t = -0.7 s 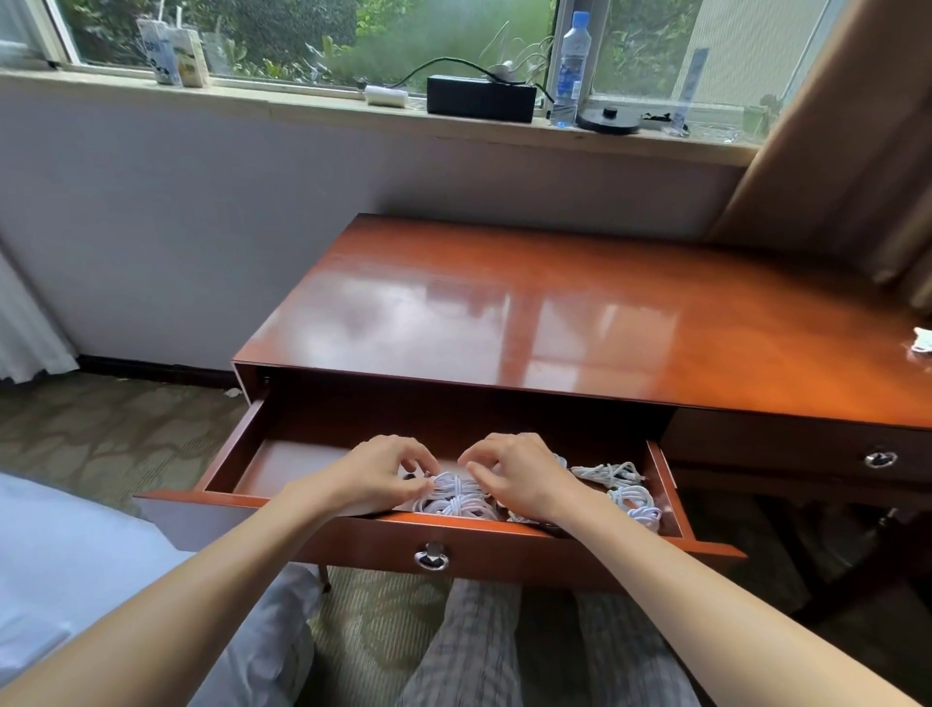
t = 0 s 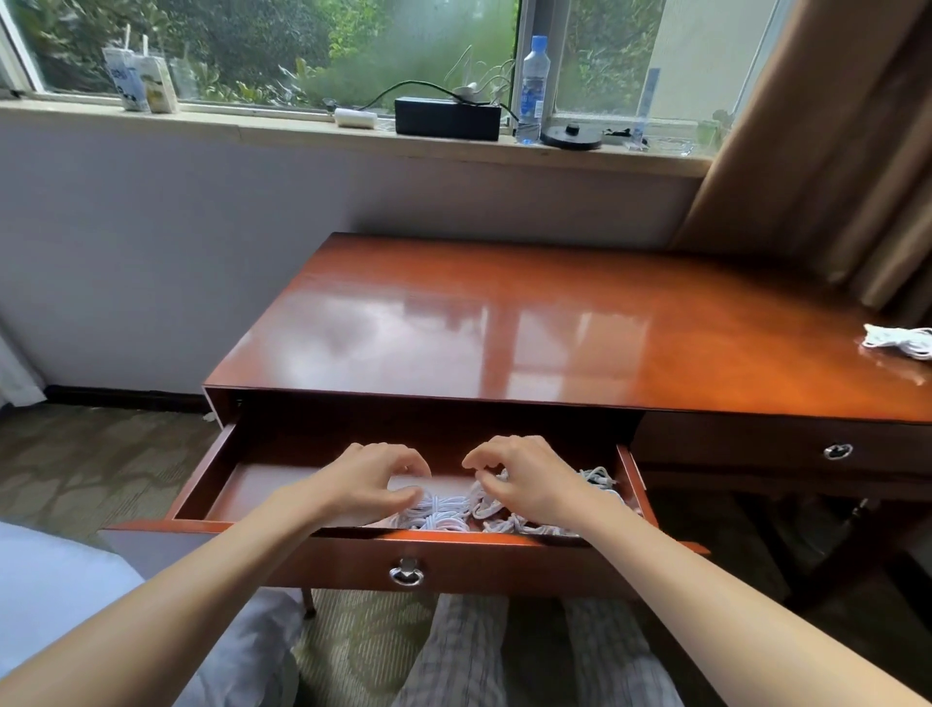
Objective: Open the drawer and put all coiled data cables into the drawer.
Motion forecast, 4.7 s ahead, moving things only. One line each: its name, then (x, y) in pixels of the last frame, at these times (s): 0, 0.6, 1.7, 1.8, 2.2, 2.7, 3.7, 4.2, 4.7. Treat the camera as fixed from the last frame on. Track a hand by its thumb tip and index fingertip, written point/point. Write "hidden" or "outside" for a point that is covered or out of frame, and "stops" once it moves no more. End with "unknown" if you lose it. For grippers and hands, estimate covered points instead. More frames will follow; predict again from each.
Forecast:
small coiled white data cable: (884, 337) (884, 337) (884, 337) (884, 337) (884, 337) (877, 342) (840, 341) (826, 367) (783, 392)
coiled white data cable: (914, 343) (914, 343) (914, 343) (914, 343) (914, 343) (921, 336) (891, 346) (888, 376) (859, 390)
left hand: (422, 490)/(428, 476) (568, 418)/(571, 405) (794, 362)/(799, 356) (804, 363)/(811, 358) (840, 348)/(846, 345) (861, 350)/(881, 324) (842, 342)/(840, 330) (818, 371)/(823, 358) (773, 396)/(778, 381)
right hand: (479, 467)/(463, 462) (639, 412)/(620, 397) (902, 379)/(896, 362) (913, 376)/(907, 358) (909, 363)/outside (916, 362)/(931, 322) (903, 346)/(913, 338) (900, 374)/(909, 358) (870, 399)/(884, 375)

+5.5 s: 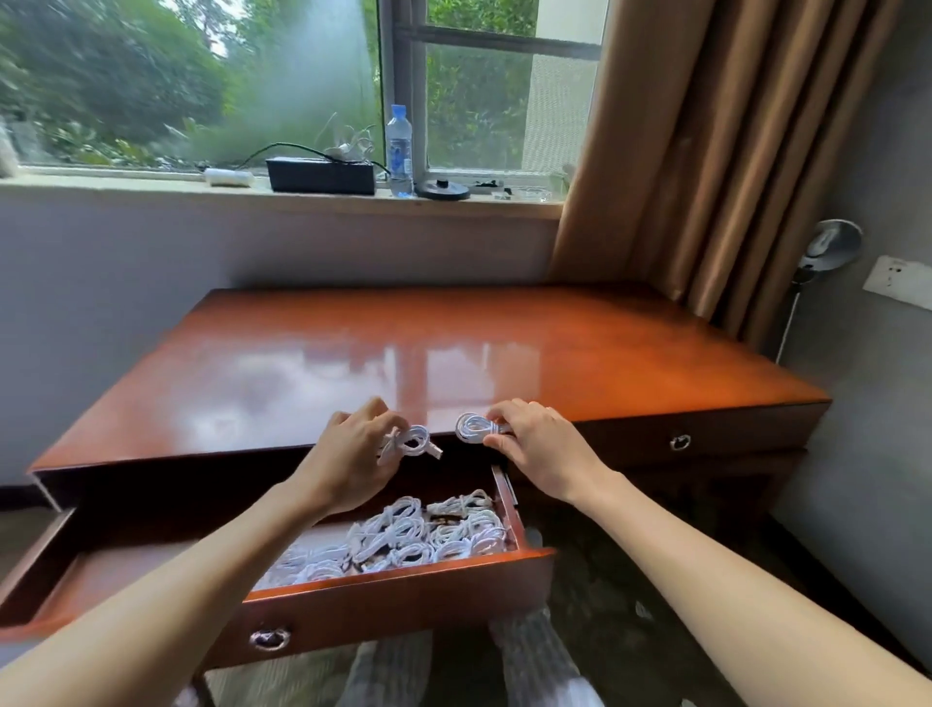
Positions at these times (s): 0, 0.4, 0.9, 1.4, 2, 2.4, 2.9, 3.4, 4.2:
wooden drawer with metal ring pull: (271, 617) (271, 617) (271, 617) (271, 617) (271, 617) (271, 617) (270, 618) (290, 539) (303, 479)
small coiled white data cable: (412, 440) (323, 488) (323, 525) (325, 531) (325, 535) (325, 535) hidden hidden hidden
coiled white data cable: (479, 427) (391, 461) (372, 489) (374, 505) (373, 506) (373, 506) hidden hidden hidden
left hand: (400, 447)/(408, 431) (323, 493)/(321, 476) (316, 520)/(326, 504) (318, 520)/(323, 505) (322, 519)/(326, 487) (320, 532)/(329, 495) (339, 578)/(339, 508) (348, 510)/(331, 438) (351, 446)/(338, 405)
right hand: (487, 436)/(490, 412) (399, 465)/(403, 444) (380, 487)/(383, 467) (378, 492)/(379, 482) (382, 491)/(375, 471) (380, 527)/(379, 500) (392, 578)/(401, 496) (387, 504)/(402, 432) (390, 444)/(403, 396)

